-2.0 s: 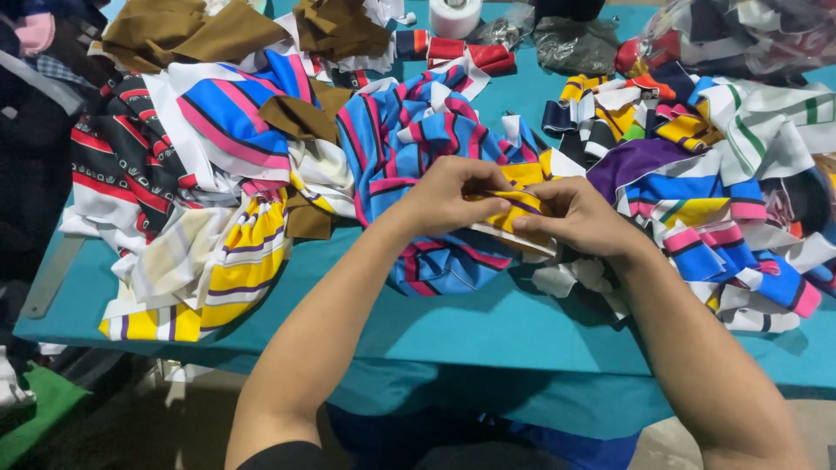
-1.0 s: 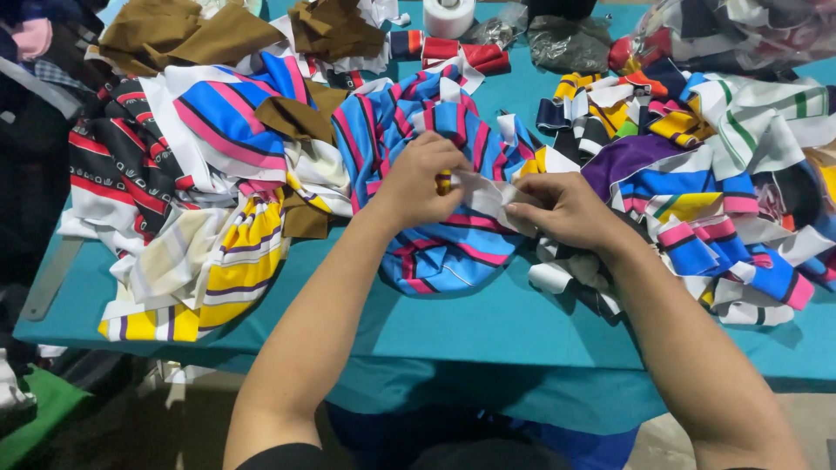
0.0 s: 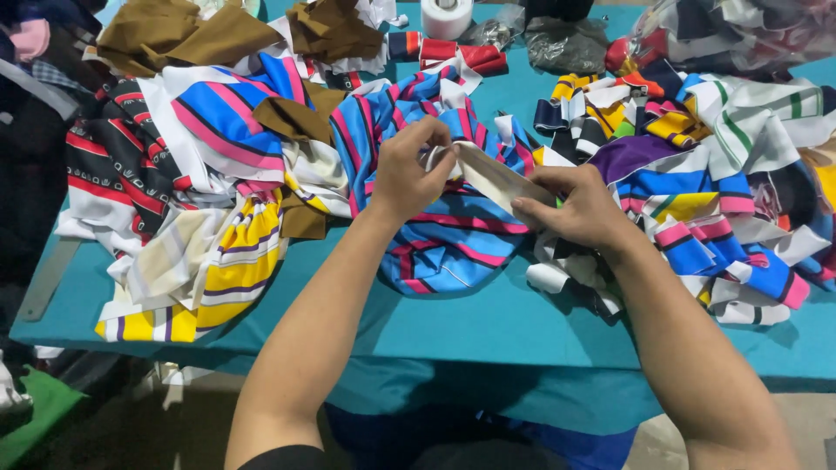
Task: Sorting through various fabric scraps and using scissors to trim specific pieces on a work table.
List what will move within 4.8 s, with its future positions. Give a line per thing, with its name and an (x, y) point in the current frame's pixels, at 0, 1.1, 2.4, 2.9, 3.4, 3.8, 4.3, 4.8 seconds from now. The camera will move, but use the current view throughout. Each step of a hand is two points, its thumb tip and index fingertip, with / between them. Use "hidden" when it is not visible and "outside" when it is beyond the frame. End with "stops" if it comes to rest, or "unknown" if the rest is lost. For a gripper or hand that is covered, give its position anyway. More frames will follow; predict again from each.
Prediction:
yellow fabric strip with purple stripe and white ends: (489, 178) (497, 165) (508, 167) (515, 161) (512, 170) (494, 192) (495, 200) (496, 204)
left hand: (456, 146)/(450, 147) (478, 153)/(477, 155) (493, 178)/(487, 183) (491, 166)/(492, 173) (492, 162)/(495, 161) (501, 172)/(503, 163) (515, 187)/(501, 159) (514, 197)/(500, 183)
right hand: (514, 200)/(512, 200) (529, 170)/(524, 170) (526, 179)/(524, 178) (551, 146)/(552, 155) (537, 163)/(541, 145) (506, 184)/(502, 174) (497, 202)/(493, 197) (502, 207)/(497, 205)

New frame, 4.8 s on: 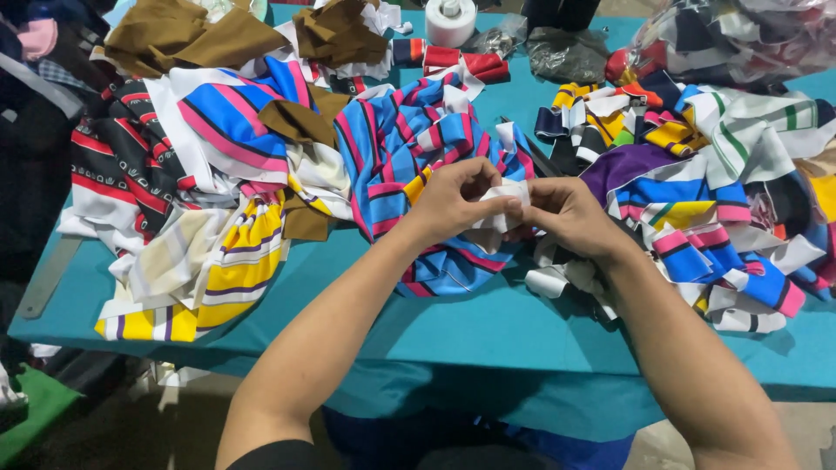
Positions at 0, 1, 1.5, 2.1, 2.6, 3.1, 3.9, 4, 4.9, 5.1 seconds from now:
yellow fabric strip with purple stripe and white ends: (499, 209) (511, 201) (527, 184) (508, 162) (534, 162) (528, 156) (533, 176) (533, 169) (474, 182) (474, 179)
left hand: (517, 202)/(503, 189) (483, 198)/(466, 205) (440, 182)/(446, 196) (380, 142)/(363, 154) (385, 143)/(374, 150) (378, 129)/(365, 125) (375, 165)/(365, 159) (374, 163)/(363, 151) (470, 168)/(462, 150) (476, 171)/(466, 156)
right hand: (505, 212)/(500, 210) (597, 187)/(577, 184) (635, 171)/(630, 172) (664, 162)/(665, 161) (702, 159)/(713, 155) (700, 157)/(701, 153) (706, 155)/(713, 147) (707, 154)/(715, 145) (476, 175)/(474, 172) (478, 170)/(468, 168)

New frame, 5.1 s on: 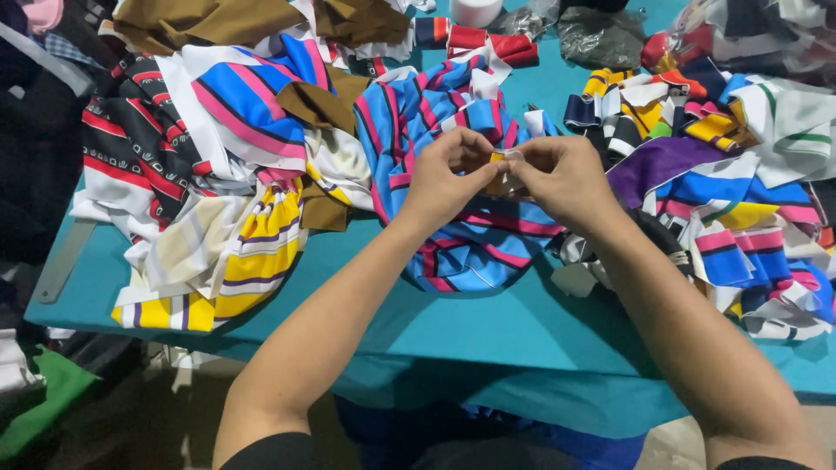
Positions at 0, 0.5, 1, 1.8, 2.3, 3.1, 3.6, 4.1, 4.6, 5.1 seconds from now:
yellow fabric strip with purple stripe and white ends: (502, 172) (529, 163) (534, 170) (539, 172) (580, 185) (504, 151) (502, 146) (538, 171) (531, 177) (526, 177)
left hand: (504, 164)/(494, 147) (504, 168)/(492, 151) (496, 164)/(488, 146) (509, 177)/(513, 161) (589, 171)/(617, 140) (445, 115)/(454, 109) (422, 114)/(428, 100) (487, 159)/(498, 140) (514, 170)/(525, 157) (535, 185)/(536, 163)
right hand: (507, 162)/(496, 161) (521, 211)/(487, 150) (515, 216)/(502, 140) (616, 160)/(595, 137) (553, 219)/(548, 194) (553, 187)/(545, 176) (559, 161)/(560, 157) (573, 152)/(577, 154) (527, 187)/(529, 175) (525, 195)/(530, 168)

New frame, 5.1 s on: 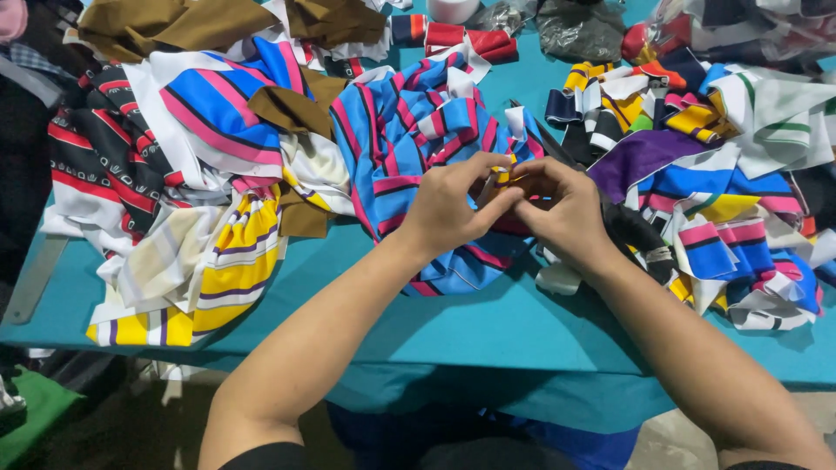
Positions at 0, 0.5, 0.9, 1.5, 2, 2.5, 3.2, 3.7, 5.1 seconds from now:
yellow fabric strip with purple stripe and white ends: (504, 178) (521, 186) (523, 195) (511, 195) (523, 210) (507, 210) (510, 204) (513, 199) (507, 205)
left hand: (513, 185)/(513, 163) (497, 177)/(529, 172) (487, 191)/(503, 178) (495, 190)/(510, 179) (515, 214)/(518, 211) (510, 197)/(514, 213) (507, 199)/(515, 167) (517, 185)/(513, 187) (503, 186)/(506, 165)
right hand: (505, 195)/(509, 168) (524, 199)/(521, 177) (512, 209)/(513, 181) (524, 196)/(527, 177) (524, 195)/(526, 176) (523, 173)/(518, 169) (525, 168)/(524, 169) (522, 170)/(526, 165) (524, 193)/(519, 169)

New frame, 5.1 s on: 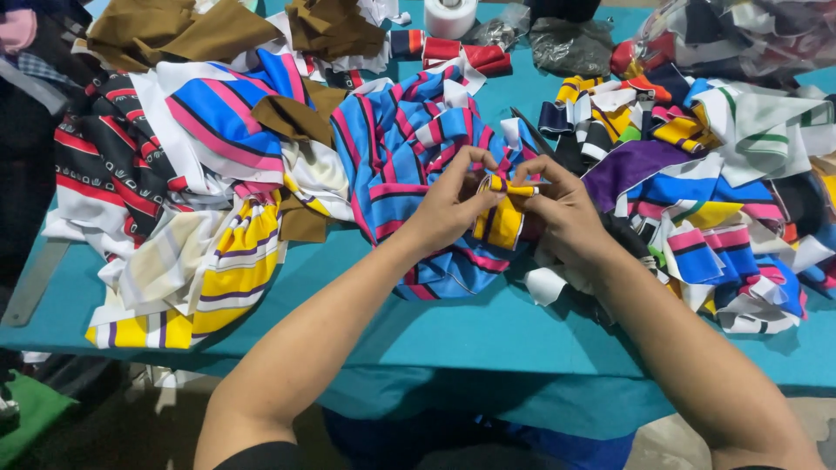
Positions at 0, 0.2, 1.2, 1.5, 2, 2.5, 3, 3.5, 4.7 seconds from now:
yellow fabric strip with purple stripe and white ends: (502, 210) (501, 208) (494, 201) (494, 202) (499, 206) (495, 202) (544, 154) (598, 131) (550, 106)
left hand: (498, 191)/(500, 172) (505, 194)/(506, 177) (501, 189)/(502, 186) (496, 189)/(496, 181) (497, 198)/(501, 186) (503, 199)/(496, 179) (541, 152)/(540, 150) (680, 429)/(769, 418) (726, 453)/(802, 439)
right hand: (518, 198)/(513, 175) (523, 194)/(515, 176) (519, 179)/(509, 156) (584, 136)/(581, 119) (510, 200)/(504, 178) (516, 205)/(500, 174) (557, 151)/(552, 144) (605, 124)/(607, 124) (554, 91)/(561, 97)

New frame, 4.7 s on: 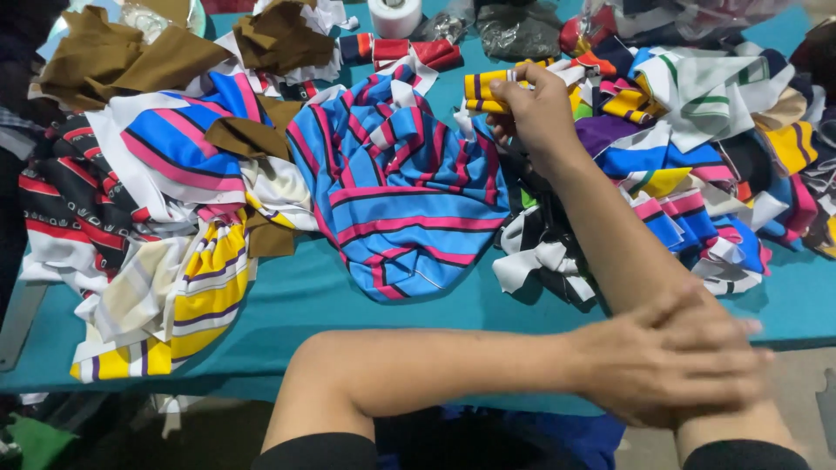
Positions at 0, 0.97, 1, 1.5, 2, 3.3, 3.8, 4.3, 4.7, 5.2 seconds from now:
large black scissors: (525, 175) (525, 175) (525, 175) (518, 161) (521, 163) (530, 132) (481, 163) (522, 155) (543, 133) (502, 135)
black, white and green fabric strip: (543, 261) (543, 261) (543, 261) (543, 261) (564, 259) (560, 250) (548, 250) (547, 233) (542, 212) (527, 210)
blue fabric with pink and black stripes: (398, 185) (398, 185) (398, 185) (386, 175) (381, 169) stops
left hand: (693, 408)/(758, 386) (519, 157)/(536, 139) (517, 154)/(534, 134) (473, 207)/(474, 185) (531, 257)/(531, 237) (520, 232)/(518, 225) (517, 233)/(516, 219) (502, 204)/(510, 194) (481, 183)/(488, 172) (487, 192)/(488, 177)

